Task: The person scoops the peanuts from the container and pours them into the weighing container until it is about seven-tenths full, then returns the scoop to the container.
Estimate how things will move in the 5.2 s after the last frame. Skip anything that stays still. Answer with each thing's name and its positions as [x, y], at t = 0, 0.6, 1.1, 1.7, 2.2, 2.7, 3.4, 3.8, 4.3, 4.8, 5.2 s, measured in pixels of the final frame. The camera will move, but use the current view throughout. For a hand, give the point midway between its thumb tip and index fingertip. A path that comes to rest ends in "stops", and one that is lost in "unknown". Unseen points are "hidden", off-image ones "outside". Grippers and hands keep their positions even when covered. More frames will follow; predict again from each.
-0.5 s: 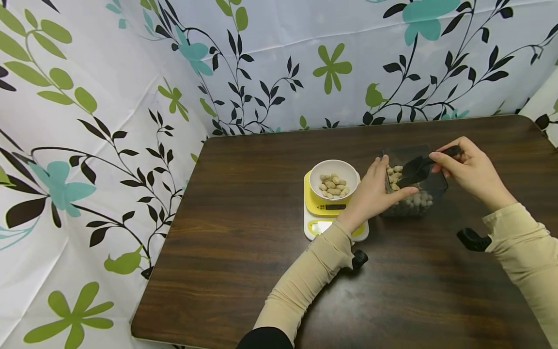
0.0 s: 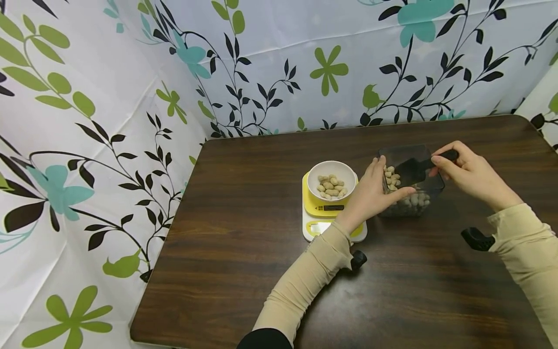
right hand: [426, 160] [423, 161] [426, 157] [425, 161] [424, 156] [426, 157] [433, 156] [441, 161] [439, 164] [440, 166] [448, 166]

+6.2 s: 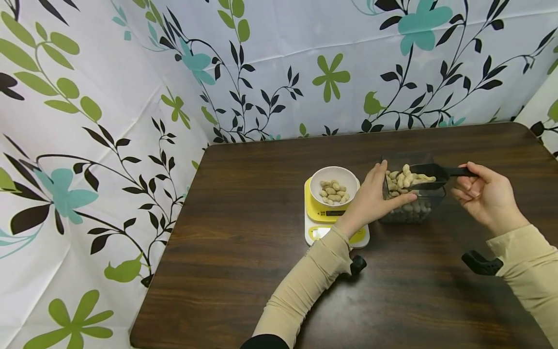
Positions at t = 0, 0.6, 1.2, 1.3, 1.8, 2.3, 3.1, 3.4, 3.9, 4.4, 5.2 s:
black plastic scoop: [435, 174] [425, 158] [381, 151] [378, 151] [369, 159] [367, 162] [365, 170] [363, 171] [369, 167] [369, 167] [383, 155]
left hand: [393, 175] [375, 162] [332, 164] [326, 166] [320, 179] [321, 185] [322, 186] [321, 186] [322, 186] [321, 186] [330, 170]
right hand: [459, 165] [450, 146] [401, 140] [397, 141] [388, 146] [384, 150] [377, 152] [374, 154] [380, 151] [382, 151] [405, 139]

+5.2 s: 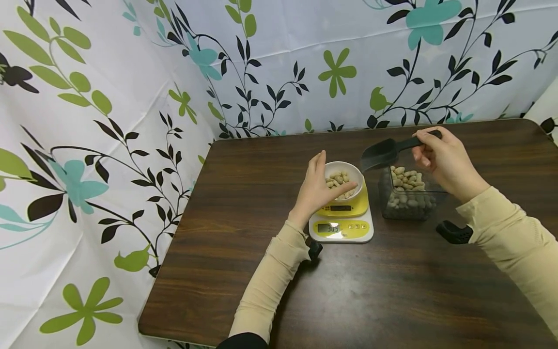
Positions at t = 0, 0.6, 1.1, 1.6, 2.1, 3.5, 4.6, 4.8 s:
black plastic scoop: [389, 150] [437, 147] [437, 152] [429, 155] [427, 160] [411, 174] stops
left hand: [335, 165] [373, 162] [401, 170] stops
right hand: [411, 134] [461, 130] [460, 137] [443, 139] [430, 148] [411, 160] [419, 155] [420, 155]

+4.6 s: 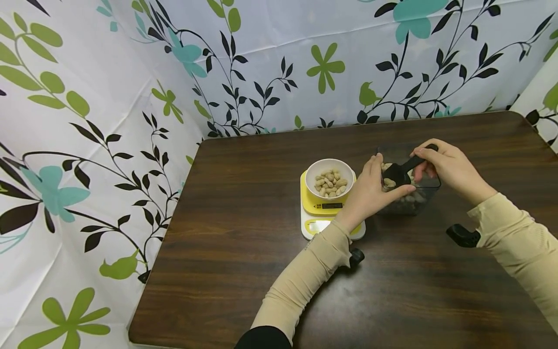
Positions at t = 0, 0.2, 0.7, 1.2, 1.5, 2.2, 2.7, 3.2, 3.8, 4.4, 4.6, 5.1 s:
black plastic scoop: [403, 170] [403, 169] [408, 168] [414, 171] [416, 172] [420, 173] [423, 169] [425, 158] [401, 141] [370, 146] [365, 149] [358, 155]
right hand: [408, 152] [409, 152] [422, 151] [434, 157] [438, 161] [442, 163] [446, 161] [450, 148] [423, 129] [390, 130] [384, 134] [373, 141]

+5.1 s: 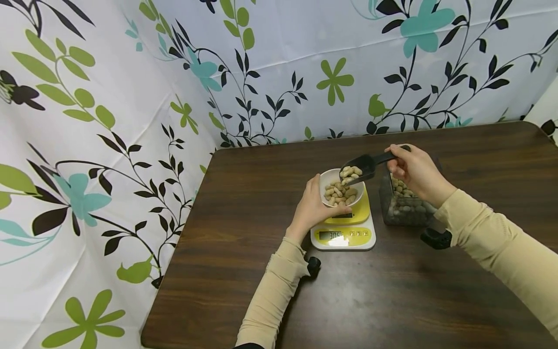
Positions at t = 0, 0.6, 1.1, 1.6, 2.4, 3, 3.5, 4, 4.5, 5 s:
black plastic scoop: [367, 164] [363, 169] [364, 169] [398, 146] [436, 167] [430, 172] [424, 178] [428, 182] [428, 177] [426, 175]
left hand: [329, 190] [329, 190] [325, 186] [350, 167] [405, 178] [407, 181] [406, 181] [401, 176] [402, 177] unknown
right hand: [382, 149] [376, 151] [379, 149] [421, 128] [436, 144] [431, 149] [431, 159] [437, 163] [437, 155] [431, 156]

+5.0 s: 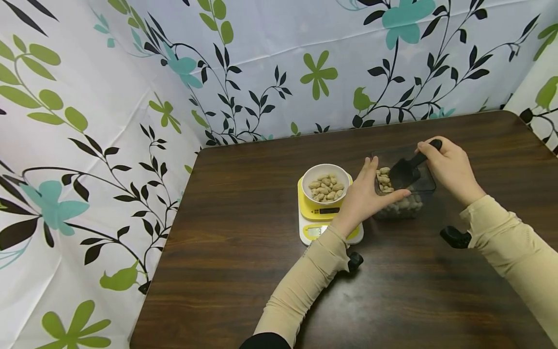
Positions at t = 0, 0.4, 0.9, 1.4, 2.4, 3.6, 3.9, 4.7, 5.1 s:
black plastic scoop: [409, 169] [405, 174] [404, 177] [404, 174] [405, 174] [410, 177] [411, 177] [418, 176] [421, 175]
right hand: [414, 150] [406, 155] [405, 164] [408, 155] [409, 158] [427, 164] [429, 164] unknown

